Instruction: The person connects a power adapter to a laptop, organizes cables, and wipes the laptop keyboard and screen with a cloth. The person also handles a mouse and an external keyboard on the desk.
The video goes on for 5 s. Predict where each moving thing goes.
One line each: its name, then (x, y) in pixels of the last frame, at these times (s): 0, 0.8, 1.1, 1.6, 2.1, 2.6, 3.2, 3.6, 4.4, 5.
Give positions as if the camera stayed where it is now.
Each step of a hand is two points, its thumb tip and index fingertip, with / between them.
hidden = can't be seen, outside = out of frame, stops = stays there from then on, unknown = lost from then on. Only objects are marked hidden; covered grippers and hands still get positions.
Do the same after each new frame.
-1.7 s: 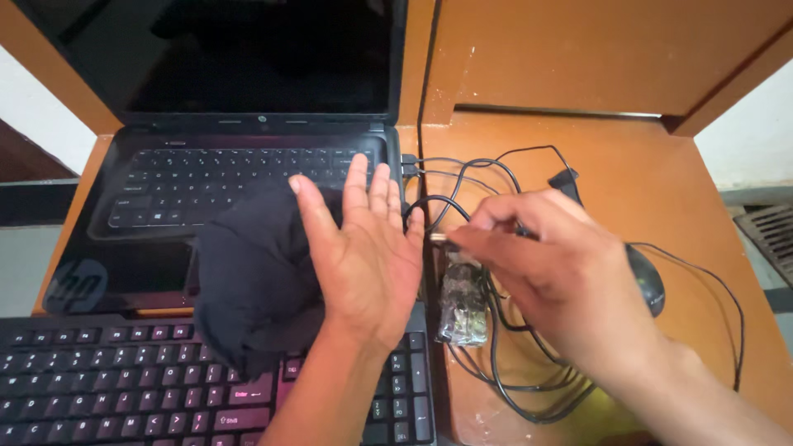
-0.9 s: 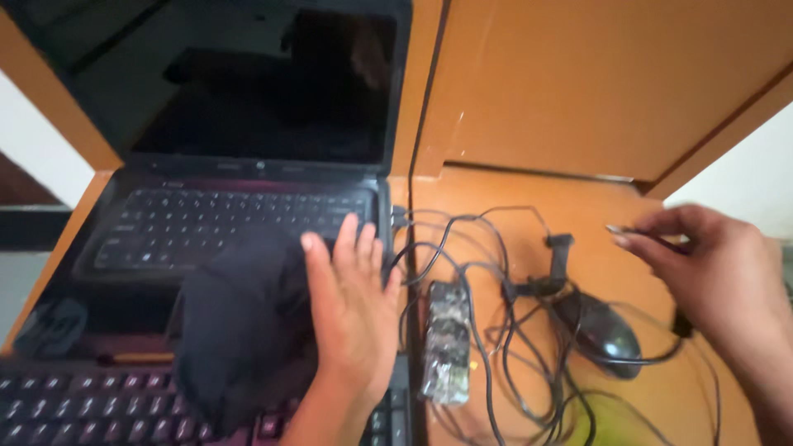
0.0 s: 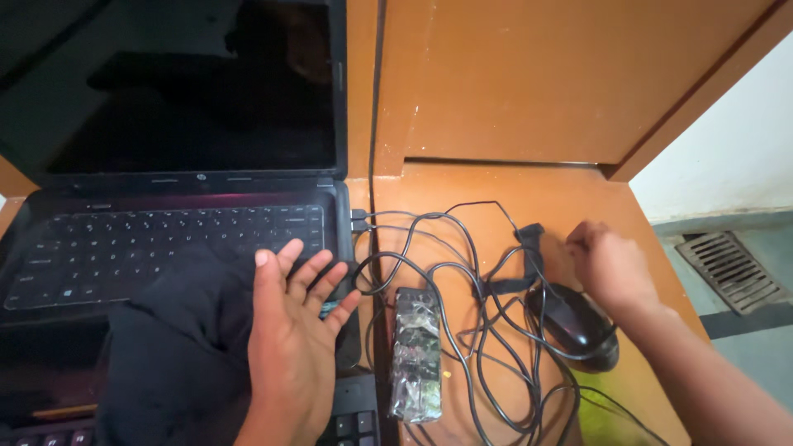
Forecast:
black power adapter cable with barrel plug: (577, 249) (570, 258) (548, 216) (515, 205) (553, 134) (553, 44) (444, 201) outside (357, 266) (403, 61)
dark navy cloth: (180, 353) (180, 353) (180, 353) (180, 353) (267, 289) (150, 157) (324, 235) outside (233, 263) (320, 303)
left hand: (259, 261)/(305, 243) (255, 256)/(303, 241) (278, 245)/(318, 243) (311, 270)/(255, 216) (254, 274)/(232, 230) (39, 46)/(193, 101) (303, 71)/(297, 184) outside (200, 72)/(238, 151) (371, 307)/(357, 170)
right hand: (570, 245)/(573, 243) (565, 256)/(569, 253) (537, 224)/(551, 209) (520, 217)/(510, 217) (582, 169)/(558, 135) (607, 90)/(574, 78) (438, 231)/(406, 170) (731, 48)/(674, 20) (353, 282)/(265, 192) (447, 115)/(368, 79)

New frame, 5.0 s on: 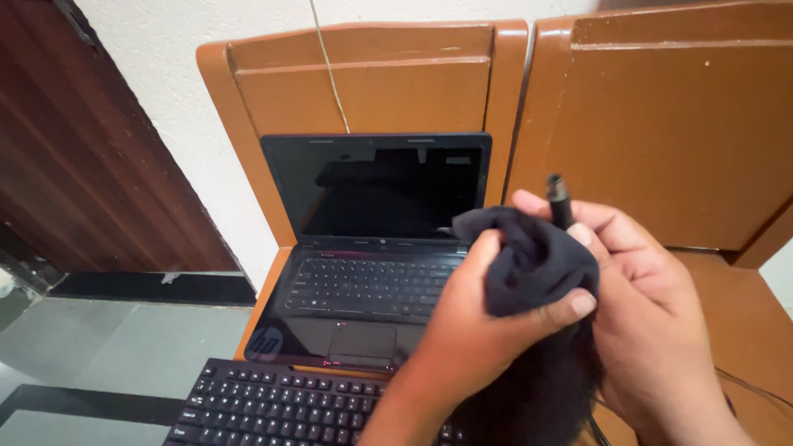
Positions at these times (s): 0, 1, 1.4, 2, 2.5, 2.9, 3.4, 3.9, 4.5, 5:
black power adapter cable with barrel plug: (560, 208) (535, 236) (565, 225) (659, 199) (643, 197) (631, 246) (550, 294) (523, 288) (508, 277) (508, 269)
dark navy cloth: (539, 291) (461, 271) (421, 278) (366, 322) (371, 362) (297, 348) (327, 304) stops
left hand: (558, 294)/(544, 249) (435, 273)/(438, 240) (400, 286)/(392, 254) (379, 299)/(351, 279) (377, 321)/(338, 278) (407, 323)/(386, 286) (451, 317)/(431, 282) (436, 315)/(413, 273) (432, 316)/(407, 271) (416, 317)/(398, 273)
right hand: (581, 229)/(542, 213) (533, 265)/(521, 240) (564, 251)/(551, 229) (652, 223)/(637, 213) (658, 219)/(648, 205) (655, 253)/(650, 252) (558, 302)/(558, 305) (528, 290)/(527, 283) (514, 279)/(513, 275) (515, 271)/(512, 268)

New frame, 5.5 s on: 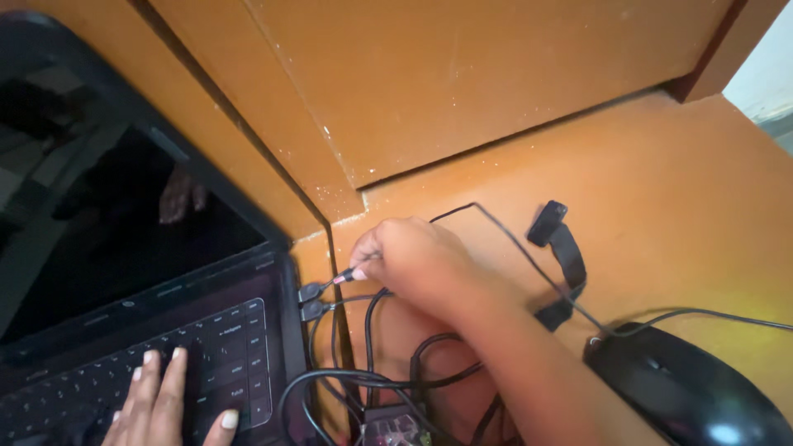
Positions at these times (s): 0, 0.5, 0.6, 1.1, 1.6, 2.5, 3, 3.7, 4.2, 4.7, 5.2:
black power adapter cable with barrel plug: (348, 274) (311, 273) (310, 275) (307, 276) (307, 278) (304, 267) (298, 276) (293, 287) stops
left hand: (229, 405)/(176, 352) (230, 405)/(178, 350) (230, 406)/(182, 345) (230, 404)/(187, 341) (228, 407)/(185, 341) (166, 312)/(142, 289) (171, 301)/(135, 310) (166, 302)/(126, 313) stops
right hand: (361, 273)/(357, 268) (321, 273)/(323, 271) (319, 272)/(320, 272) (316, 269)/(312, 272) (313, 272)/(311, 271) (312, 266)/(313, 258) (308, 272)/(307, 268) (306, 280)/(301, 276) (307, 282)/(303, 281) stops

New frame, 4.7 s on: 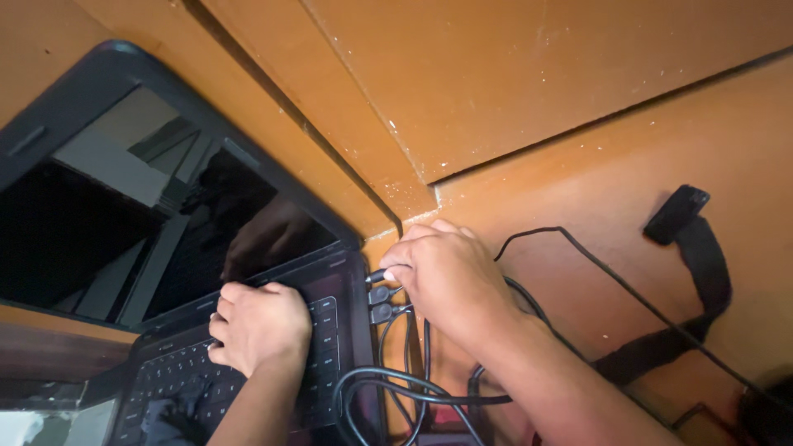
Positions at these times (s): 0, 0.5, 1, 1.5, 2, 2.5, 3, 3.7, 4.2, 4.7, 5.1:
right hand: (391, 269)/(386, 266) (392, 271)/(388, 265) (405, 272)/(402, 261) (409, 265)/(401, 265) (401, 273)/(395, 266) (400, 270)/(403, 271) (409, 276)/(407, 280) (398, 272)/(392, 263) (399, 278)/(395, 272) (408, 275)/(406, 278) (392, 273)/(405, 276)

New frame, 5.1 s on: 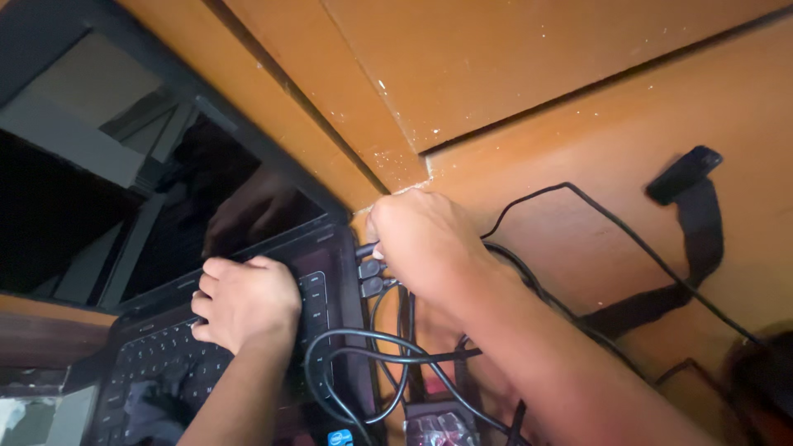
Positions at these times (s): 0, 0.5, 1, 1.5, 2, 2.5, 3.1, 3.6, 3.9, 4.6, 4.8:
left hand: (254, 263)/(220, 274) (255, 261)/(221, 274) (258, 263)/(226, 275) (257, 259)/(227, 272) (261, 259)/(229, 270) (265, 260)/(237, 270) (265, 256)/(233, 267) (266, 258)/(236, 269) stops
right hand: (386, 252)/(399, 255) (382, 251)/(374, 244) (380, 251)/(380, 245) (394, 249)/(391, 256) (375, 248)/(372, 234) (388, 265)/(393, 262) (394, 268)/(392, 256) (400, 285)/(403, 273) (398, 284)/(408, 277) (370, 282)/(389, 266) (372, 242)/(380, 236)

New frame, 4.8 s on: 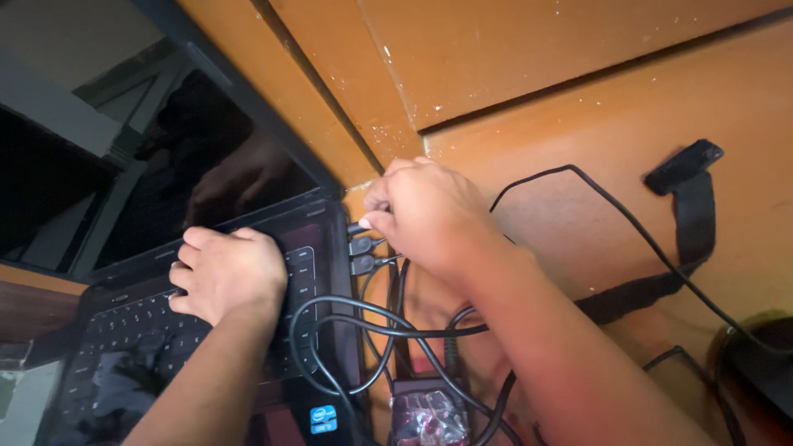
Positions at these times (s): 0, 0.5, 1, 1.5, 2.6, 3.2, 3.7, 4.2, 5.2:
black power adapter cable with barrel plug: (358, 228) (359, 229) (359, 228) (356, 230) (350, 228) (330, 244) (347, 230) stops
left hand: (238, 232)/(203, 245) (237, 233)/(201, 244) (237, 235)/(200, 245) (237, 235)/(199, 246) (251, 226)/(213, 230) (250, 244)/(213, 233) outside/(46, 375) outside/(203, 380) outside/(422, 355)
right hand: (362, 217)/(370, 212) (370, 231)/(378, 228) (371, 236)/(377, 225) (370, 235)/(375, 223) (370, 221)/(373, 218) (397, 246)/(401, 229) (677, 314)/(655, 241) (645, 357)/(662, 298) outside

